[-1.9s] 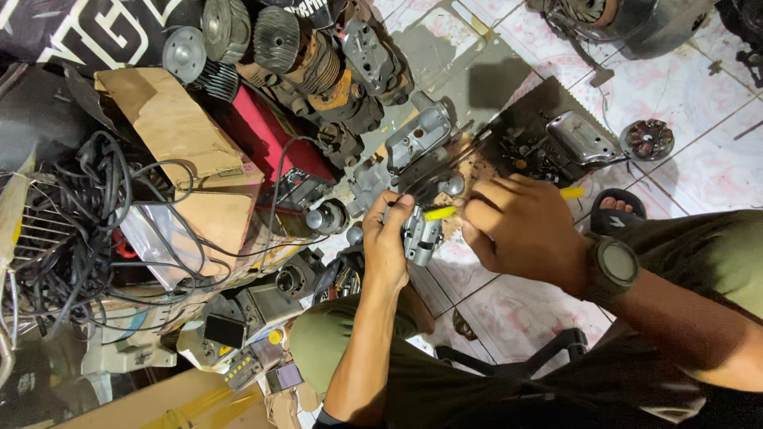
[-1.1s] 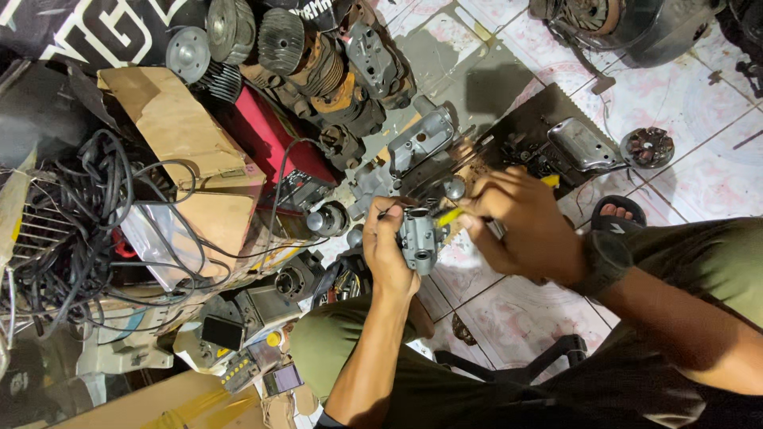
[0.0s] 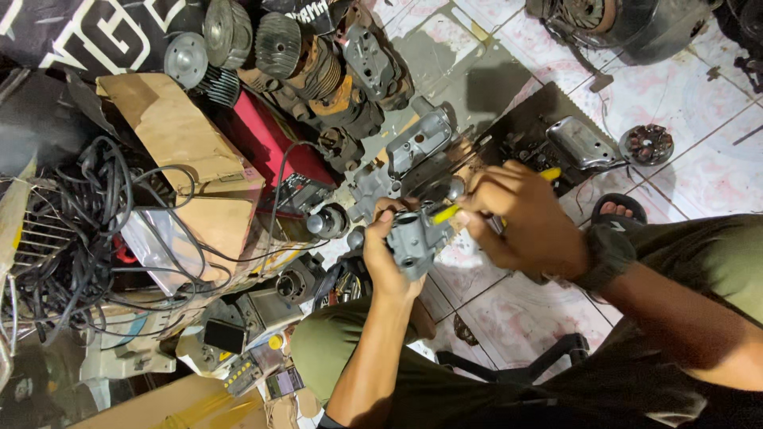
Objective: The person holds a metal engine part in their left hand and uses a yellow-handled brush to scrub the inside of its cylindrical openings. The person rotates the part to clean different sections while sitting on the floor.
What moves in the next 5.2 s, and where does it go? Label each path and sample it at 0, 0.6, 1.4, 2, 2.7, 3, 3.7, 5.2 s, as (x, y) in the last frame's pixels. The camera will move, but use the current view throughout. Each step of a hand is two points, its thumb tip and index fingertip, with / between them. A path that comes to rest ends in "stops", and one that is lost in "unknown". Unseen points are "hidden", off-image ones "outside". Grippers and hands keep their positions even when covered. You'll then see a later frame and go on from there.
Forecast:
yellow-handled brush: (495, 195) (496, 206) (503, 201) (501, 202) (491, 215) (489, 213) (502, 205) (501, 210)
left hand: (387, 215)/(400, 215) (394, 211)/(417, 196) (397, 202)/(433, 204) (375, 179)/(427, 195) (372, 196)/(419, 198) (369, 198)/(416, 196) (364, 196)/(417, 194) (363, 200)/(412, 198)
right hand: (466, 215)/(471, 215) (460, 223)/(463, 225) (467, 223)/(478, 225) (465, 222)/(480, 227) (456, 238)/(469, 241) (455, 234)/(469, 241) (462, 228)/(482, 232) (466, 232)/(474, 239)

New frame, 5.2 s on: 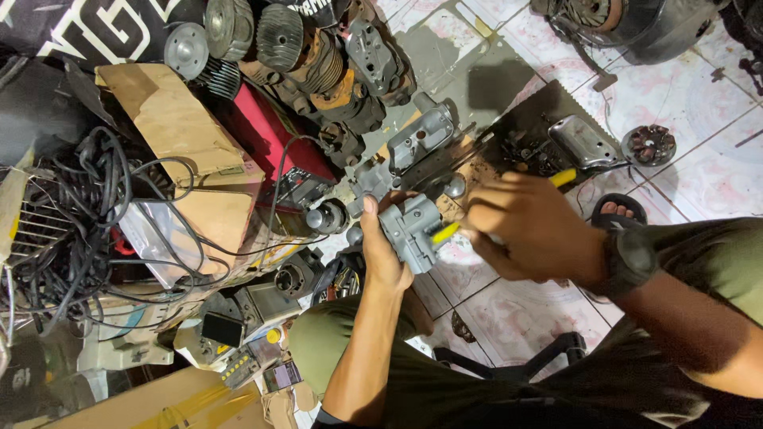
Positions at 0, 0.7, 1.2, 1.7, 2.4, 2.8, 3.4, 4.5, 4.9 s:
small silver metal engine part: (410, 232) (409, 234) (407, 233) (407, 232) (404, 232) (400, 229) (398, 229) (396, 235) (385, 238)
yellow-handled brush: (503, 207) (503, 210) (503, 209) (509, 209) (505, 221) (503, 215) (506, 212) (482, 235) (481, 243)
left hand: (364, 196)/(413, 194) (364, 196)/(415, 194) (360, 197)/(415, 194) (359, 203)/(411, 191) (356, 208)/(404, 193) (354, 207)/(399, 191) (353, 213)/(397, 192) (353, 212)/(390, 200) (332, 219)/(369, 215)
right hand: (468, 229)/(475, 236) (465, 234)/(482, 236) (466, 234)/(481, 238) (475, 236)/(477, 238) (467, 242)/(472, 243) (466, 244)/(476, 238) (460, 226)/(479, 228) (449, 245)/(458, 251) (448, 251)/(457, 257)

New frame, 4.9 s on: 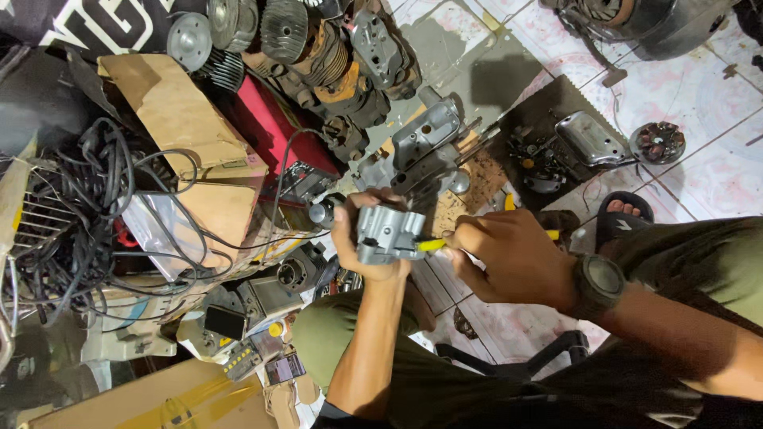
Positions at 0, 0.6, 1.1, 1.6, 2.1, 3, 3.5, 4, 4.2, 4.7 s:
small silver metal engine part: (390, 235) (386, 240) (394, 239) (394, 239) (394, 237) (394, 236) (402, 232) (411, 232) stops
yellow-handled brush: (488, 241) (482, 240) (481, 240) (481, 237) (481, 240) (482, 241) (487, 227) (493, 204) stops
left hand: (336, 214)/(374, 211) (333, 218)/(371, 217) (343, 217)/(378, 215) (344, 218)/(380, 217) (341, 215)/(379, 216) (344, 212)/(381, 213) (352, 203)/(389, 206) (378, 192)/(408, 197) stops
right hand: (454, 248)/(463, 255) (450, 250)/(451, 251) (448, 251)/(451, 253) (449, 251)/(456, 254) (447, 257)/(455, 258) (446, 255)/(454, 260) (450, 248)/(463, 250) (460, 235)/(467, 238) stops

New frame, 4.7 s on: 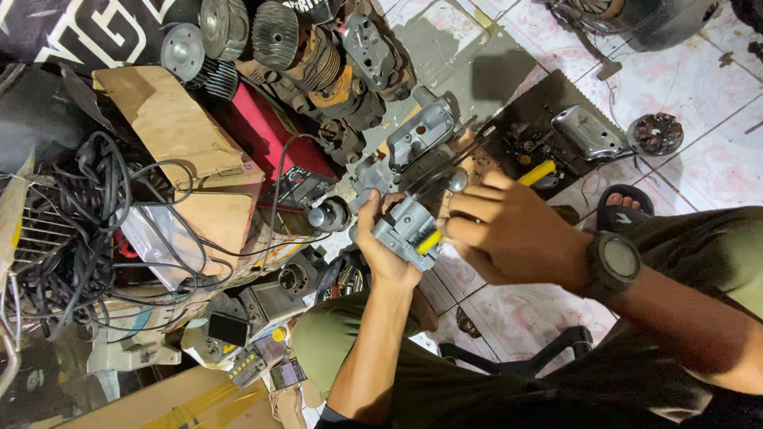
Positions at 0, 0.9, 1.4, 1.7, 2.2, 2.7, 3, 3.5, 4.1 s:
yellow-handled brush: (486, 207) (493, 196) stops
right hand: (450, 241)/(461, 241) (458, 226)/(469, 227) (457, 223)/(469, 224) (461, 234)/(462, 235) (461, 226)/(465, 229) (460, 225)/(466, 226) (460, 231)/(469, 232) (464, 225)/(471, 227) (458, 231)/(471, 233)

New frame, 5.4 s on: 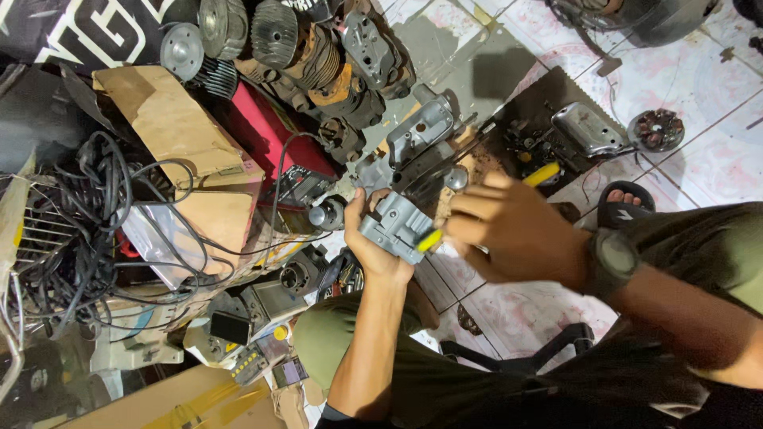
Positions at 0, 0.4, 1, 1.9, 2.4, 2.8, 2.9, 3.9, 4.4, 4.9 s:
yellow-handled brush: (488, 209) (489, 209) (492, 206) (488, 216) (489, 227) (494, 214) (490, 227) (493, 218) (488, 215) (480, 234)
left hand: (359, 193)/(386, 195) (359, 192)/(385, 195) (356, 193)/(386, 196) (348, 194)/(382, 192) (340, 200)/(379, 200) (339, 203)/(376, 204) (339, 205)/(376, 205) (342, 204)/(377, 203) (345, 202)/(381, 201) (351, 200)/(385, 198)
right hand: (455, 240)/(456, 240) (458, 235)/(465, 233) (453, 235)/(463, 234) (449, 244)/(460, 241) (448, 246)/(463, 246) (448, 233)/(465, 233) (450, 241)/(463, 245) (452, 226)/(464, 230) (447, 239)/(459, 237) (442, 249)/(450, 251)

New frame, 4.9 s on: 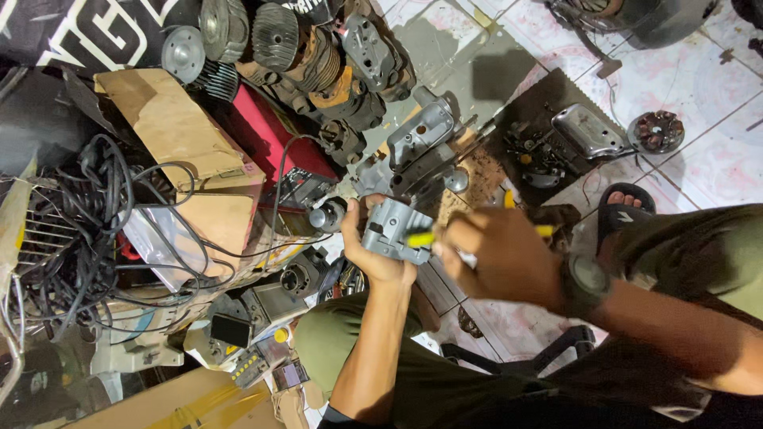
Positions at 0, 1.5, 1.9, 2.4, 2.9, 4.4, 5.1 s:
small silver metal engine part: (397, 231) (409, 235) (413, 233) (408, 231) (405, 231) (407, 239) (414, 243)
yellow-handled brush: (479, 236) (481, 212) (492, 213) (484, 225) (484, 228) (502, 211) (507, 209)
left hand: (351, 203)/(384, 200) (370, 201)/(400, 203) (374, 201)/(402, 205) (367, 204)/(397, 207) (364, 205)/(402, 207) (372, 216)/(402, 215) (381, 213)/(412, 218)
right hand: (441, 251)/(449, 253) (450, 241)/(456, 242) (454, 236)/(464, 238) (444, 250)/(459, 248) (445, 250)/(460, 249) (457, 232)/(473, 234) (464, 236)/(480, 240)

